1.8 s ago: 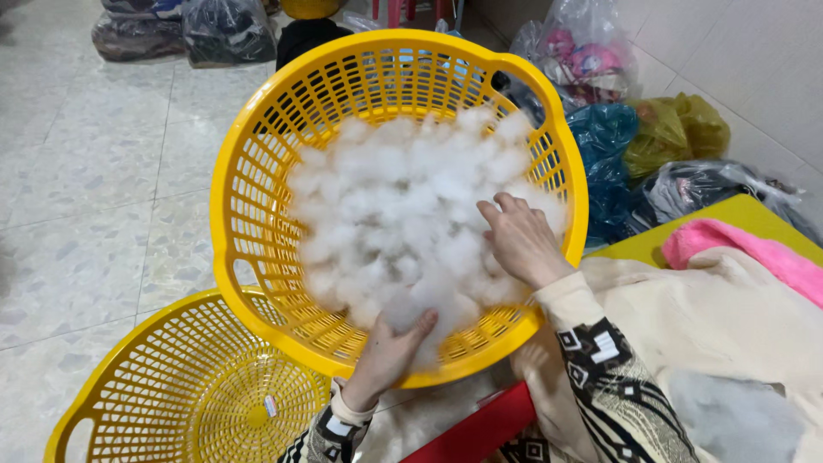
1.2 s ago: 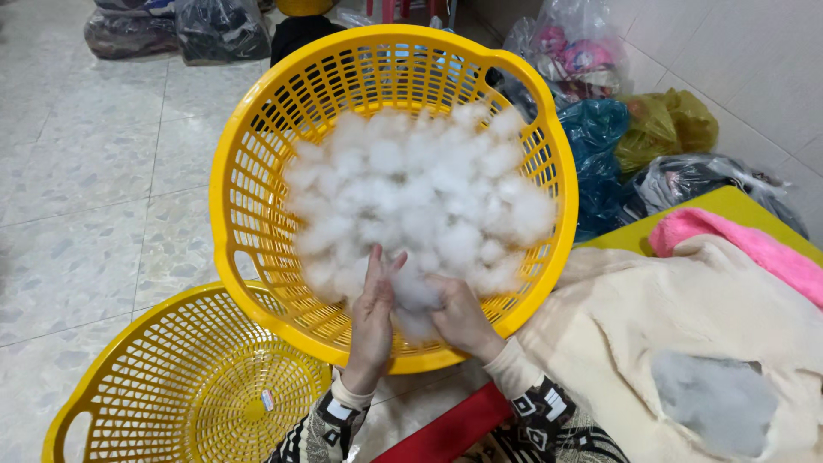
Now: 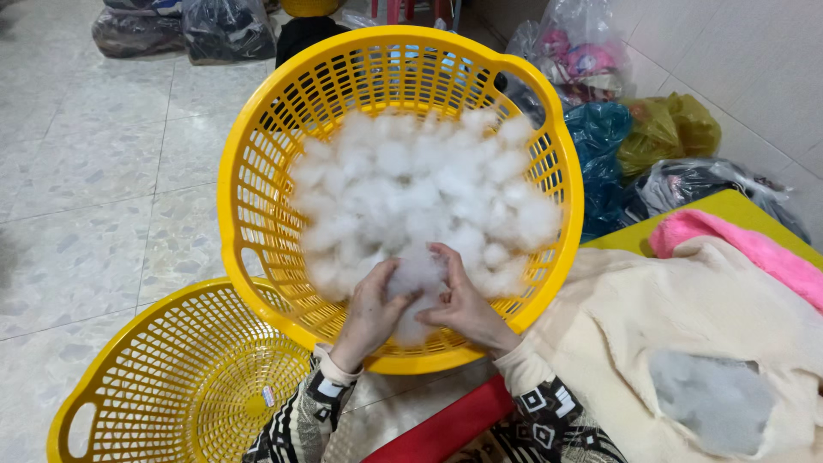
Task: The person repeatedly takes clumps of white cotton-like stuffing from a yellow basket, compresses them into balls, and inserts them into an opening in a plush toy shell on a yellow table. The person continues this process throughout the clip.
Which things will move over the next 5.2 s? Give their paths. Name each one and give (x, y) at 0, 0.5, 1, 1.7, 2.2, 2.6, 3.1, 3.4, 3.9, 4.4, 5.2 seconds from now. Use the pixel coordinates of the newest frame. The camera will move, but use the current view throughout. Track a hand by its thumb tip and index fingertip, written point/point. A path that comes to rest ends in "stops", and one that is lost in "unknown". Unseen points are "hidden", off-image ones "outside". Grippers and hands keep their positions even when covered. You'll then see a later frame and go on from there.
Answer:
white stuffing clump: (417, 278) (411, 307) (405, 265) (440, 278) (410, 258) (410, 279) (436, 294) (417, 278) (409, 275) (443, 275) (431, 265)
left hand: (412, 293)/(400, 262) (413, 303)/(402, 283) (396, 285)/(387, 259) (238, 252)/(243, 232) (416, 283)/(387, 233) (411, 298)/(409, 277) (424, 313)/(416, 285) (430, 299)/(417, 281) (384, 281)/(391, 269) (331, 241)/(330, 229) (396, 278)/(368, 228)
right hand: (423, 312)/(431, 249) (559, 217)/(564, 214) (413, 293)/(412, 252) (441, 271)/(436, 263) (437, 277)/(430, 264) (425, 285)/(423, 272) (593, 189)/(579, 192) (451, 209)/(469, 152) (433, 273)/(427, 269) (443, 282)/(440, 259) (438, 276)/(439, 251)

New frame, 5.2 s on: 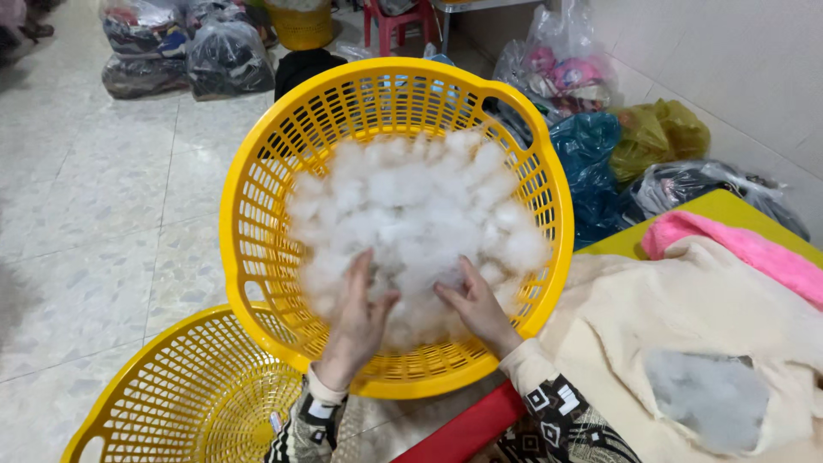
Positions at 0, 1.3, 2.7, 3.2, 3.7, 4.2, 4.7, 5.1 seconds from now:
white stuffing clump: (707, 399) (707, 399) (777, 415) (768, 402) (792, 392) (720, 227) (433, 223) (425, 267)
cream and pink plush toy shell: (692, 334) (692, 334) (791, 399) (773, 394) (771, 392) (731, 378) (703, 336) (703, 336)
left hand: (396, 290)/(368, 242) (374, 268)/(351, 224) (726, 383)/(757, 378) (760, 408)/(771, 361) (763, 386)/(784, 373) (707, 222)/(707, 208) (406, 198)/(433, 194) (412, 257)/(417, 260)
right hand: (438, 287)/(438, 262) (522, 387)/(523, 354) (733, 430)/outside (761, 428)/(777, 405) (748, 414)/outside (750, 424)/(774, 378) (638, 360)/(681, 305) (427, 271)/(414, 241)

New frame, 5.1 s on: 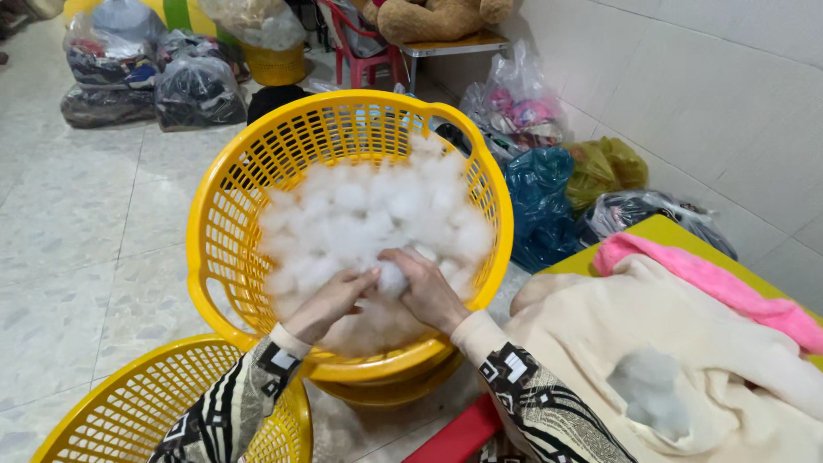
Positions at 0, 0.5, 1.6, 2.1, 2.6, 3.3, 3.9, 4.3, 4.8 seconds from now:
white stuffing clump: (388, 279) (380, 281) (399, 324) (378, 311) (377, 327) (405, 283) (417, 297) (431, 283) (428, 279)
left hand: (377, 272)/(382, 275) (357, 260)/(368, 250) (405, 313)/(405, 308) (385, 297)/(383, 285) (367, 294)/(345, 270) (391, 300)/(375, 259) (320, 259)/(314, 260) (352, 226)/(337, 199) (337, 253)/(346, 245)
right hand: (390, 283)/(378, 255) (388, 287)/(385, 280) (441, 239)/(416, 241) (399, 248)/(408, 203) (394, 335)/(372, 311) (420, 286)/(419, 263) (411, 310)/(404, 291) (421, 289)/(418, 273) (420, 292)/(416, 273)

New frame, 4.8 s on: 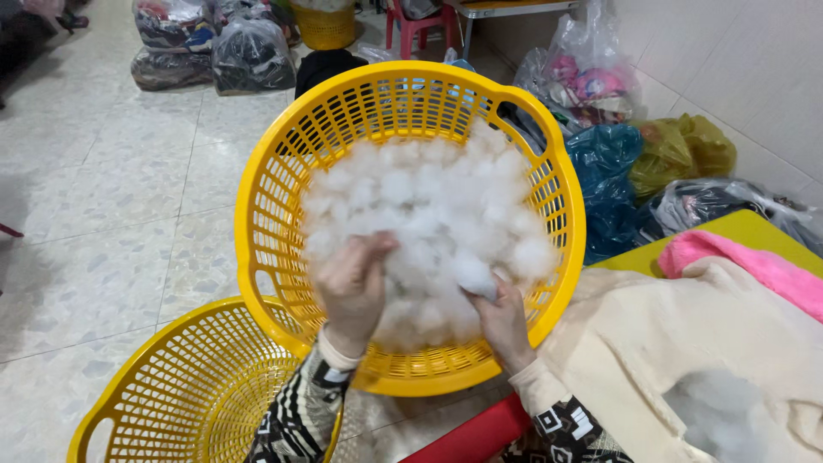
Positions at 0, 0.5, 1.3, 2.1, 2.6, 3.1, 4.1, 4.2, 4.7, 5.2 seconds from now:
white stuffing clump: (473, 277) (468, 276) (480, 281) (451, 322) (428, 300) (435, 311) (439, 307) (436, 302) (460, 299) (456, 294)
left hand: (378, 248)/(388, 240) (380, 202)/(336, 147) (430, 201)/(405, 158) (460, 329)/(457, 322) (445, 317)/(412, 267) (434, 323)/(453, 302) (425, 310)/(409, 270) (436, 311)/(409, 274) (332, 248)/(311, 259) (446, 305)/(442, 274)
right hand: (463, 290)/(460, 268) (465, 290)/(461, 268) (480, 288)/(482, 259) (477, 289)/(476, 291) (463, 208)/(467, 175) (453, 304)/(438, 288) (435, 322)/(428, 286) (443, 315)/(434, 287) (456, 299)/(459, 279) (468, 310)/(461, 281)

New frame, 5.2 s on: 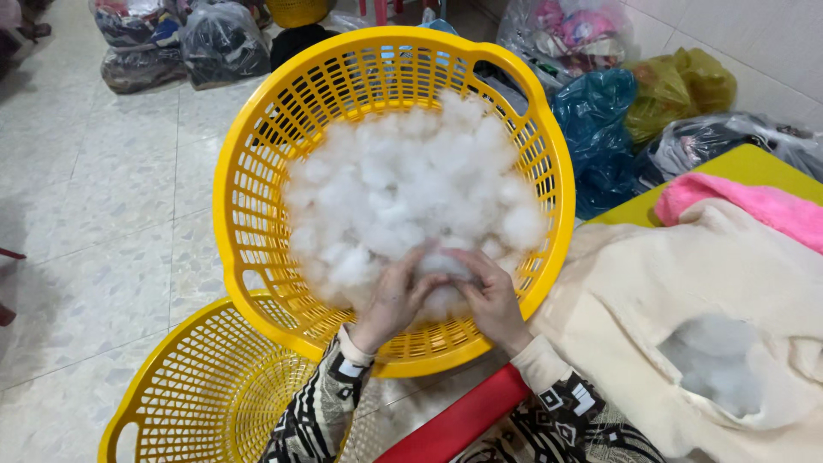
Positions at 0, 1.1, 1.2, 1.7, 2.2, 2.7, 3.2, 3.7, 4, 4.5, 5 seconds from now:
white stuffing clump: (444, 268) (464, 260) (468, 256) (480, 255) (466, 250) hidden hidden hidden hidden hidden hidden
white stuffing clump: (714, 363) (714, 363) (714, 363) (714, 363) (714, 363) (714, 363) (714, 363) (714, 363) (714, 363) (729, 340) (753, 360)
cream and pink plush toy shell: (694, 309) (694, 309) (694, 309) (694, 309) (694, 309) (694, 309) (694, 309) (694, 309) (694, 309) (743, 346) (725, 323)
yellow plastic basket: (393, 202) (393, 202) (393, 202) (393, 202) (393, 202) (393, 202) (380, 207) (378, 195) stops
left hand: (435, 280)/(429, 248) (458, 273)/(463, 269) (449, 267)/(447, 268) (375, 179)/(366, 130) (451, 235)/(458, 232) (519, 171)/(513, 115) (454, 228)/(459, 200) (542, 317)/(549, 281) (766, 421)/(821, 373) (696, 340)/(731, 333) (763, 366)/(762, 339)
right hand: (457, 282)/(447, 254) (469, 270)/(467, 249) (474, 267)/(467, 251) (476, 262)/(480, 240) (466, 261)/(466, 244) (467, 280)/(455, 244) (478, 285)/(469, 241) (729, 362)/(783, 329) outside (726, 411)/outside (772, 420)/outside

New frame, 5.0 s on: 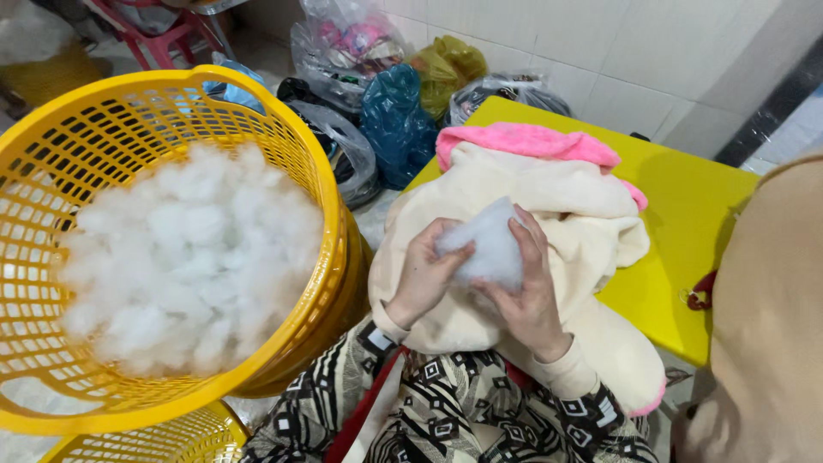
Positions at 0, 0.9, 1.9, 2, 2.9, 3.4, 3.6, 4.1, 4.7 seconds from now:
white stuffing clump: (484, 248) (415, 203) (167, 254) (160, 258) (241, 263) (245, 250) (239, 260) (262, 249) (239, 251)
left hand: (470, 249)/(467, 230) (278, 128)/(377, 128) (151, 263)/(151, 246) (147, 261)/(155, 247) outside (187, 244)/(182, 217) (184, 246)/(186, 237) (134, 231)/(65, 174) (225, 255)/(209, 229)
right hand: (479, 284)/(512, 227) (402, 215)/(422, 164) (206, 135)/(211, 137) (181, 146)/(180, 130) (216, 274)/(205, 253) (200, 266)/(207, 230) (204, 268)/(204, 261) (225, 260)/(229, 246) (234, 243)/(232, 238)

